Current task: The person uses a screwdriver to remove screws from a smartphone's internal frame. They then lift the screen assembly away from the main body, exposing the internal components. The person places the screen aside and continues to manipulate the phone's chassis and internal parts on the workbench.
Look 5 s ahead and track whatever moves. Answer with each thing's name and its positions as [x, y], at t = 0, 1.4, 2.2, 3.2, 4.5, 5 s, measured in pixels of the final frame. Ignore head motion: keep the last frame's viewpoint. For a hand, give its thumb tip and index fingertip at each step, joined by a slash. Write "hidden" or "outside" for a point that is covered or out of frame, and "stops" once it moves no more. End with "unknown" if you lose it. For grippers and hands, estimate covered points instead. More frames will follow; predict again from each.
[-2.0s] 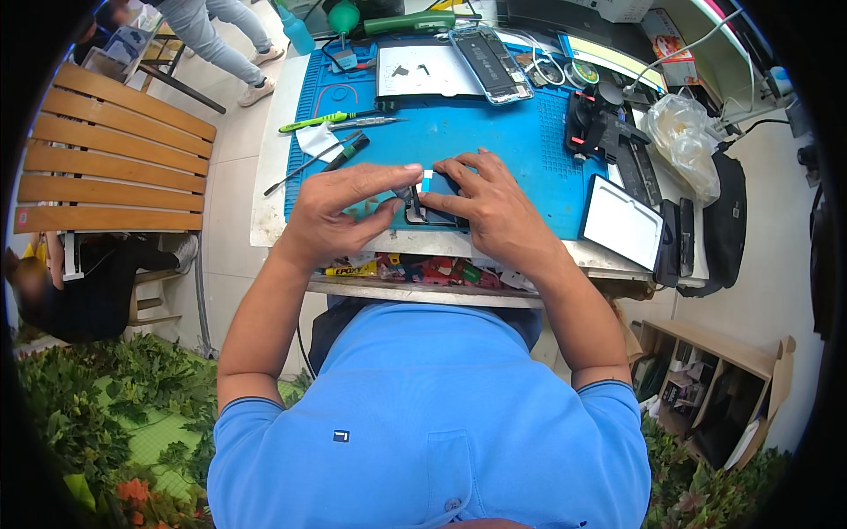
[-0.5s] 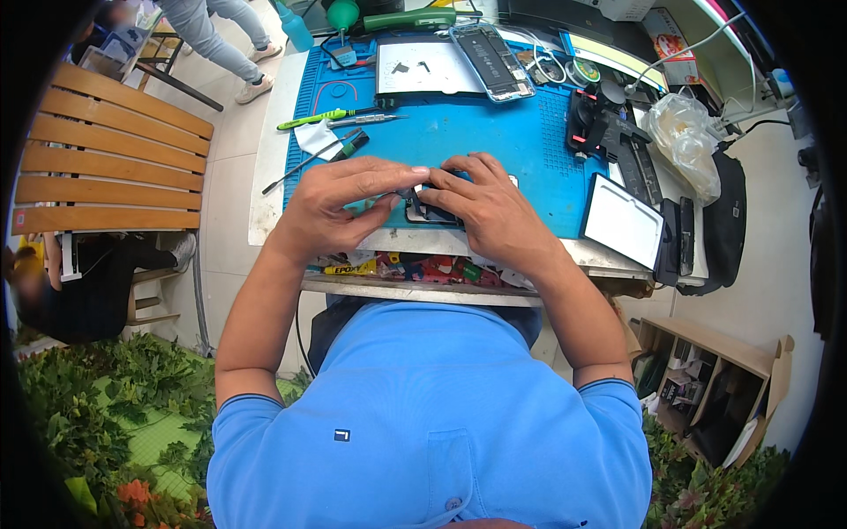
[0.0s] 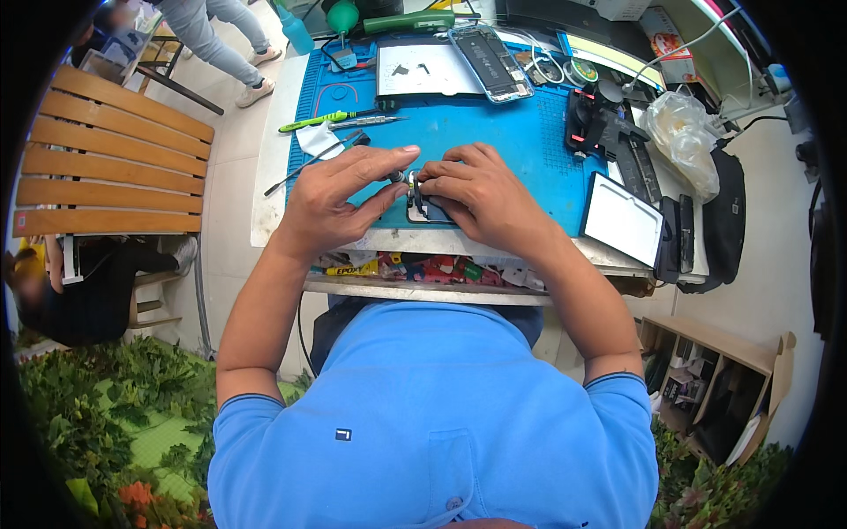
left hand: [400, 190]/[419, 155] [396, 197]/[418, 165] [393, 200]/[408, 161] [397, 212]/[425, 196] [394, 205]/[425, 174] [397, 208]/[429, 185]

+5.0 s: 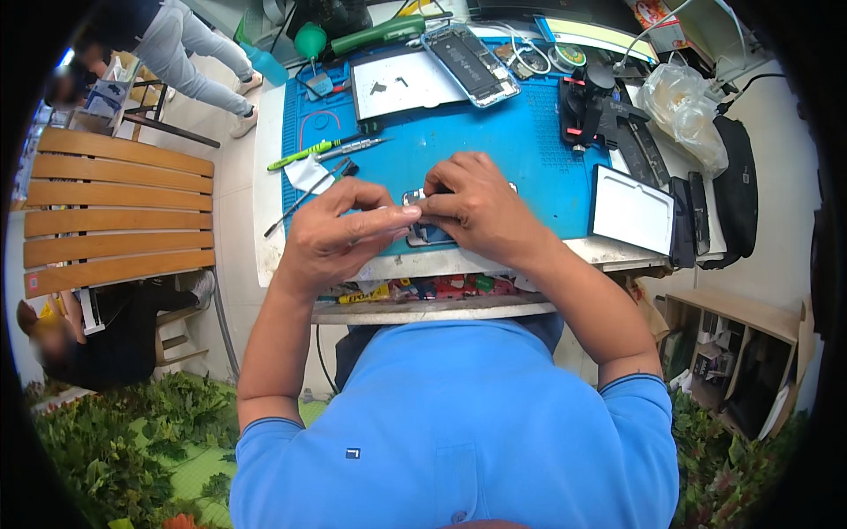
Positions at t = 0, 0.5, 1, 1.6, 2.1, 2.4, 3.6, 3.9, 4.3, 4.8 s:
gray precision screwdriver: hidden hidden hidden [343, 203] [331, 218] [370, 212] [399, 214] [396, 216] [395, 205] hidden
left hand: [394, 235]/[420, 212] [392, 232]/[413, 203] [398, 244]/[420, 214] [354, 220]/[333, 171] [347, 231]/[322, 186] [387, 225]/[368, 181] [397, 231]/[414, 194] [394, 226]/[415, 188] [402, 225]/[414, 184] [407, 230]/[424, 205]

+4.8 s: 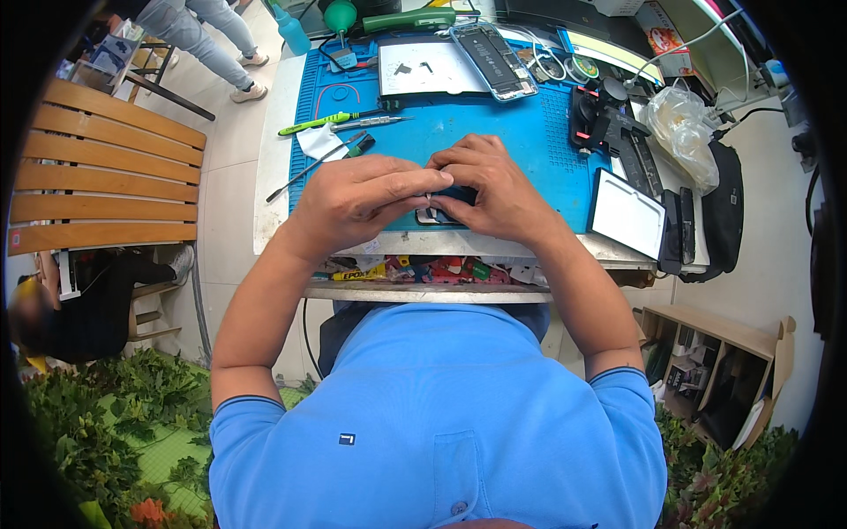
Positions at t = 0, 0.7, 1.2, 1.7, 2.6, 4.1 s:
left hand: [419, 207]/[443, 181] [420, 199]/[435, 176] [426, 191]/[431, 173] [411, 189]/[424, 174] [422, 196]/[425, 181] [394, 173]/[379, 108]

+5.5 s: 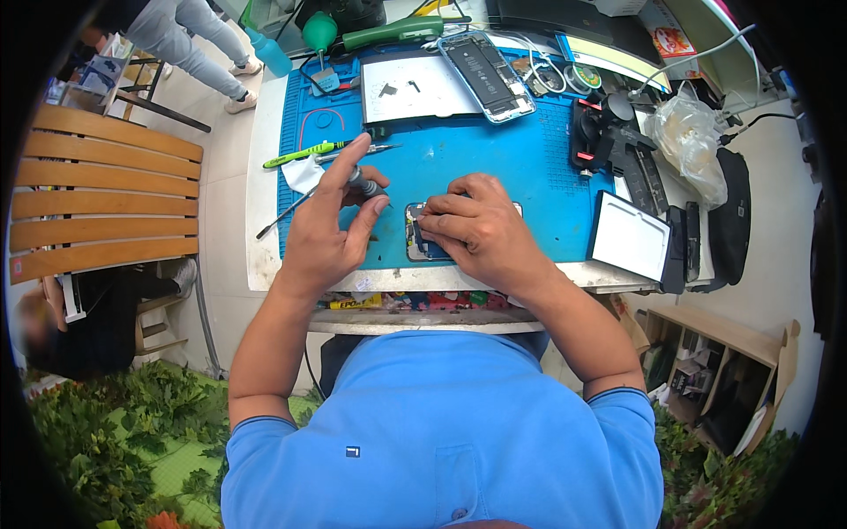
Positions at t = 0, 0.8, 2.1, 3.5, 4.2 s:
gray precision screwdriver: [365, 184] [374, 163] [404, 114] [368, 208] [369, 208]
left hand: [384, 204]/[365, 136] [393, 186]/[372, 114] [420, 123]/[395, 70] [387, 219]/[354, 160] [388, 218]/[356, 161]
right hand: [429, 240]/[421, 224] [437, 237]/[422, 224] [449, 243]/[422, 222] [434, 230]/[428, 217] [438, 229]/[428, 217]

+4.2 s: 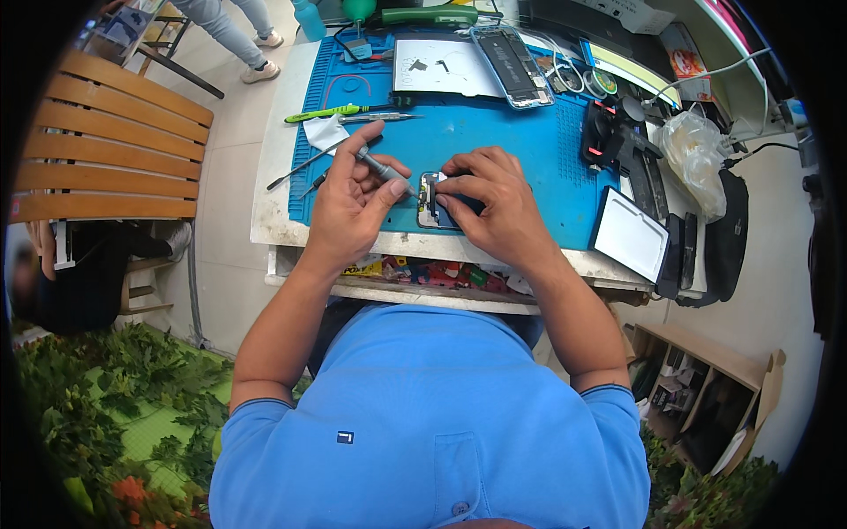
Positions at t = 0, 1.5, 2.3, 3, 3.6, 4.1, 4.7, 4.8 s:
gray precision screwdriver: [385, 172] [383, 169] [384, 169] [424, 190] [412, 179] [413, 193] [409, 205] [399, 201]
left hand: [402, 183]/[378, 126] [407, 180]/[384, 128] [409, 180]/[383, 130] [441, 205]/[455, 151] [435, 201]/[448, 141] [419, 210]/[433, 162] [418, 215]/[423, 175] [417, 218]/[425, 182]

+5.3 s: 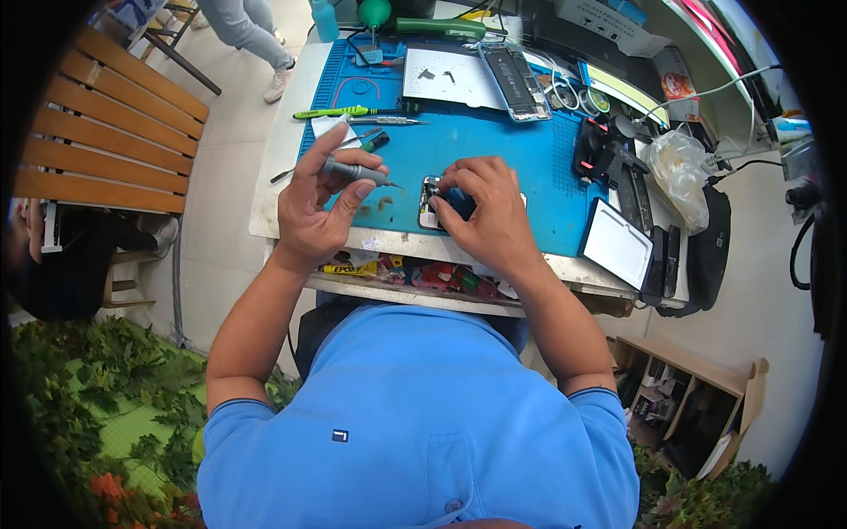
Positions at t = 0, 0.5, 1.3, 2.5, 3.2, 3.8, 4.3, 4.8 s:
gray precision screwdriver: [357, 172] [350, 140] [332, 152] [371, 98] stops
black and green screwdriver: [371, 144] [371, 144] [371, 144] [377, 135] [369, 120] [375, 138] [373, 139] [383, 141]
left hand: [369, 189]/[342, 126] [354, 145]/[332, 93] [343, 152]/[311, 112] [364, 162]/[374, 121] [390, 147]/[308, 60] [390, 162]/[318, 77] [389, 165]/[321, 82] [403, 166]/[338, 84]
right hand: [440, 203]/[447, 191] [441, 204]/[446, 192] [391, 185]/[400, 181] [407, 192]/[420, 183] [429, 193]/[442, 179] [414, 195]/[434, 191] stops

